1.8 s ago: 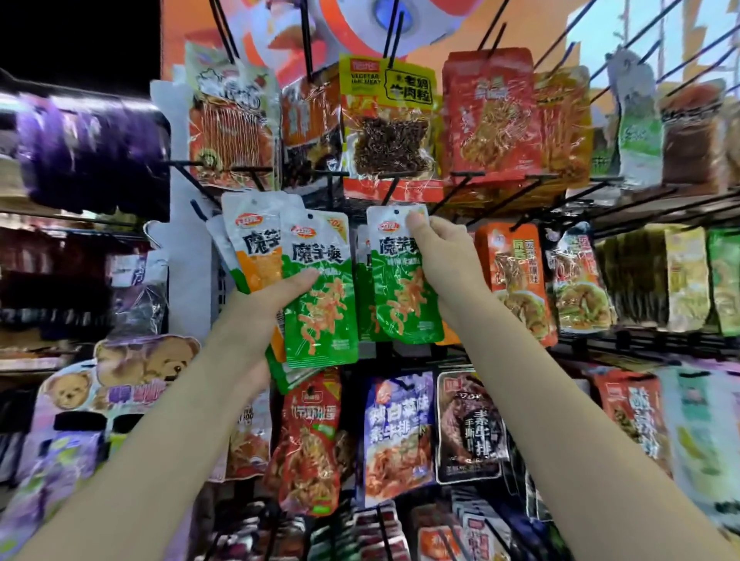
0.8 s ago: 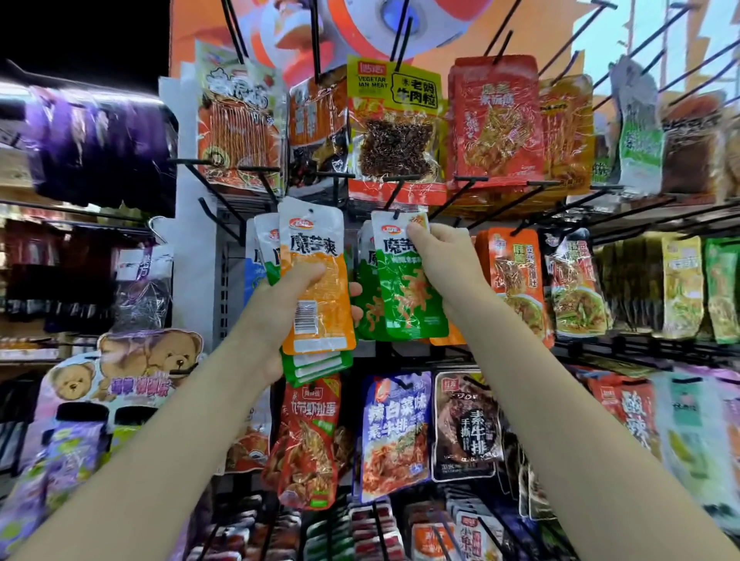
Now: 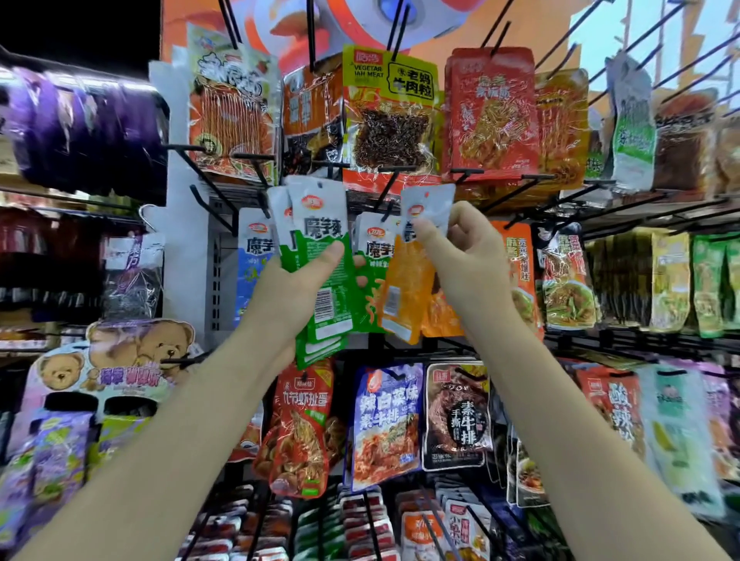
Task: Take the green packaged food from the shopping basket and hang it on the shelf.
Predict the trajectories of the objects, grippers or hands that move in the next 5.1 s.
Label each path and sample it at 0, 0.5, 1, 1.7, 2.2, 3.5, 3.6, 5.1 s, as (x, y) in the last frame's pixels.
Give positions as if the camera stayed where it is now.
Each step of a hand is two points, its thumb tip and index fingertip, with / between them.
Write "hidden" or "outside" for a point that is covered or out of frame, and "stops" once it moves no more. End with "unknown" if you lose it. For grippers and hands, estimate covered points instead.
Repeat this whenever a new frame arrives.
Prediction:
orange konjac snack packet: (413, 264) (429, 268) (465, 274) (457, 275) (441, 310) stops
green konjac snack packet: (324, 259) (374, 252) (379, 265) (385, 271) (422, 266) (400, 264) (399, 267) hidden
green konjac snack packet: hidden hidden hidden (340, 274) (339, 274) (316, 276) (318, 273) (389, 281)
left hand: (353, 223)/(334, 235) (430, 260)/(427, 243) (379, 253)/(405, 273) (392, 256)/(375, 253) (371, 252)/(381, 270) (321, 257)/(350, 280) (324, 259)/(346, 273) (374, 252)/(348, 249)
right hand: (418, 219)/(431, 244) (434, 222)/(446, 227) (478, 210)/(464, 229) (465, 209)/(471, 236) (427, 221)/(427, 218) (403, 197)/(417, 226) (401, 200)/(417, 229) (387, 216)/(392, 245)

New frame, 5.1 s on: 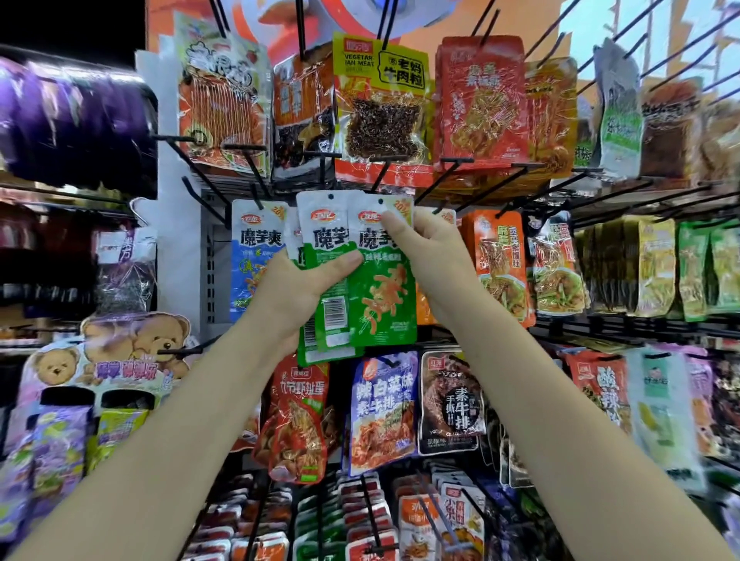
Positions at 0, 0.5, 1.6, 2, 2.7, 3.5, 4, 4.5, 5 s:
green konjac snack packet: (327, 270) (312, 262) (356, 268) (393, 253) (385, 264) (386, 275) (386, 275) (386, 275) hidden
green konjac snack packet: hidden (278, 281) (310, 264) (323, 273) (327, 272) (356, 264) (385, 256) (391, 256) (379, 267)
left hand: (368, 241)/(342, 239) (324, 238)/(286, 234) (345, 251)/(350, 244) (335, 214)/(305, 228) (335, 245)/(333, 258) (370, 228)/(376, 226) (369, 200)/(369, 208) (376, 193)/(377, 208) (382, 268)/(380, 213)
right hand: (380, 206)/(386, 235) (387, 204)/(398, 224) (372, 229)/(372, 220) (407, 193)/(412, 222) (388, 207)/(404, 225) (398, 194)/(380, 213) (394, 186)/(397, 210) (396, 183)/(396, 208) (402, 260)/(406, 219)

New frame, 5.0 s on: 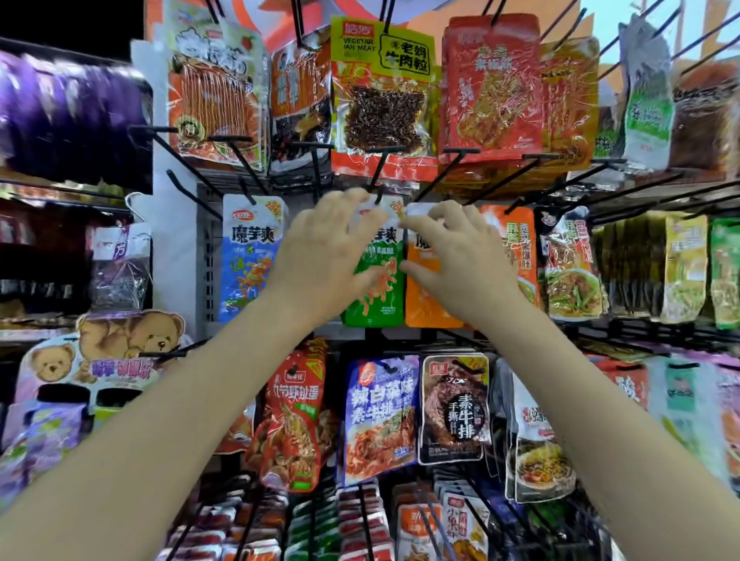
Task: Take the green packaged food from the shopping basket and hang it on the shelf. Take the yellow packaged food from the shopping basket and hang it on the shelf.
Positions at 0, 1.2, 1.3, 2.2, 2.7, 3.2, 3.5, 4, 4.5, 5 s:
left hand: (381, 268)/(378, 208) outside outside outside outside outside outside outside outside outside
right hand: (402, 259)/(406, 215) outside outside unknown

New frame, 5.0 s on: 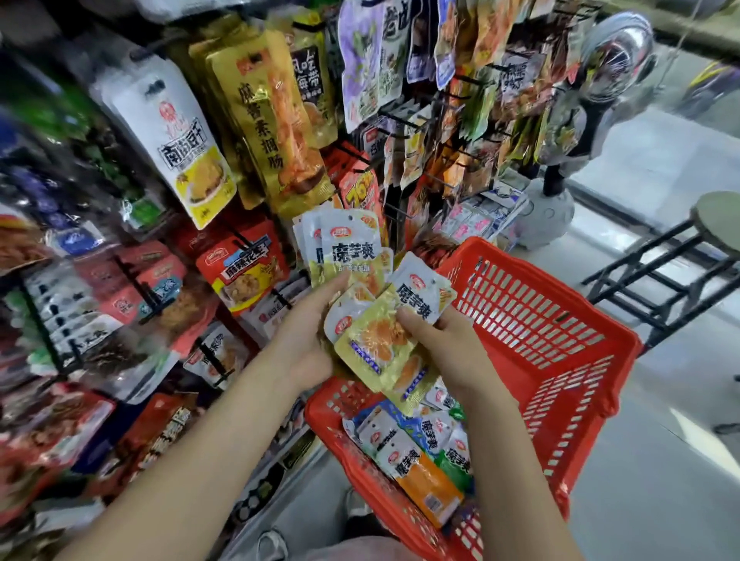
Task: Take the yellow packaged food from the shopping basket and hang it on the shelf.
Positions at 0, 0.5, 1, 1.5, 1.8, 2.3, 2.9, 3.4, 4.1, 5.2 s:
left hand: (356, 274)/(382, 288) (365, 305)/(388, 315) outside/(53, 220) unknown
right hand: (395, 310)/(398, 315) (450, 323)/(455, 333) outside/(79, 229) unknown

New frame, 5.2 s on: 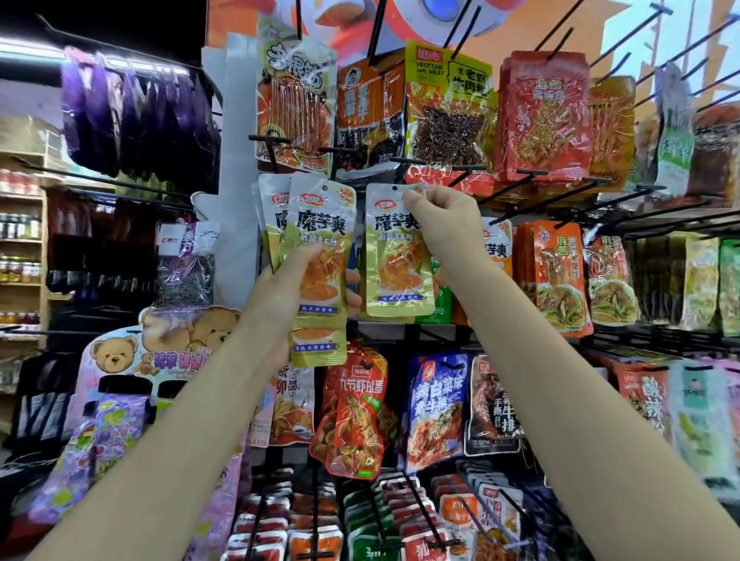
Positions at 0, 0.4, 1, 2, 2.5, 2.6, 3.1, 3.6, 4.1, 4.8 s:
yellow konjac snack packet: (319, 251) (321, 251) (322, 254) (368, 268) (401, 253) (398, 253) (404, 253) (391, 283) (391, 283) hidden
yellow konjac snack packet: hidden hidden hidden (310, 244) (312, 252) (318, 253) (338, 262) (347, 268) (411, 247) (406, 267)
yellow konjac snack packet: hidden hidden hidden hidden hidden hidden (293, 242) (298, 238) (314, 255) (328, 263)
left hand: (321, 244)/(355, 273) (324, 245)/(356, 272) (325, 245)/(349, 264) (352, 273)/(351, 264) (322, 248)/(351, 271) (328, 254)/(351, 272) (345, 267)/(344, 262) (356, 277)/(352, 265) (322, 245)/(353, 270) (338, 257)/(351, 262)
right hand: (409, 192)/(428, 217) (407, 186)/(435, 219) (381, 232)/(395, 208) (368, 227)/(377, 221) (398, 205)/(400, 189) (395, 204)/(399, 186) (401, 200)/(402, 186) (376, 213)/(381, 242) (407, 195)/(413, 187) (399, 212)/(400, 194)

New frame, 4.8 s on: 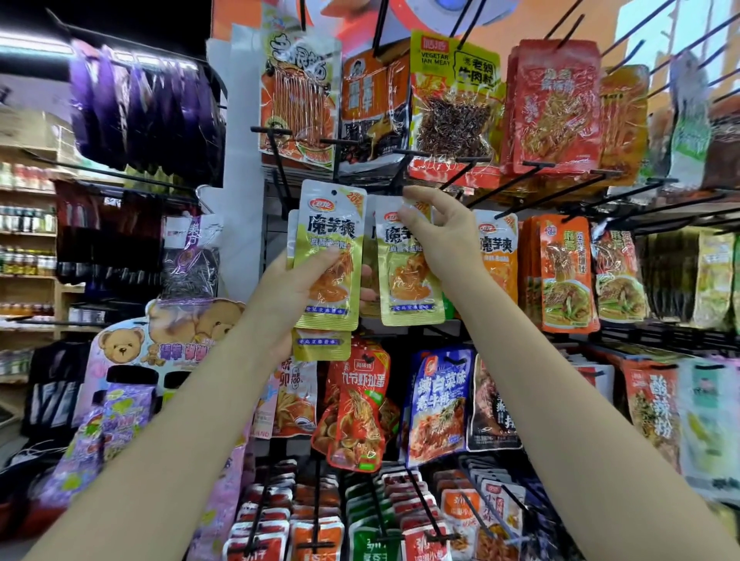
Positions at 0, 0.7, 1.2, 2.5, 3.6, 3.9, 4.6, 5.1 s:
yellow konjac snack packet: (408, 260) (407, 253) (395, 287) hidden hidden hidden hidden hidden
yellow konjac snack packet: (330, 256) (330, 256) (352, 274) (396, 256) hidden hidden hidden hidden
yellow konjac snack packet: (321, 341) (322, 343) (316, 282) (343, 278) (399, 249) (397, 250) (388, 258) (388, 258)
left hand: (340, 250)/(353, 256) (339, 252)/(347, 257) (365, 273)/(360, 260) (353, 246)/(355, 253) (398, 222)/(388, 172) (394, 226)/(386, 176) (385, 257)/(382, 203) (386, 272)/(383, 223)
right hand: (402, 205)/(404, 187) (399, 198)/(401, 186) (355, 224)/(374, 229) (393, 193)/(393, 225) (414, 176)/(419, 204) (414, 179)/(418, 205) (400, 228)/(411, 194) (396, 263)/(399, 221)

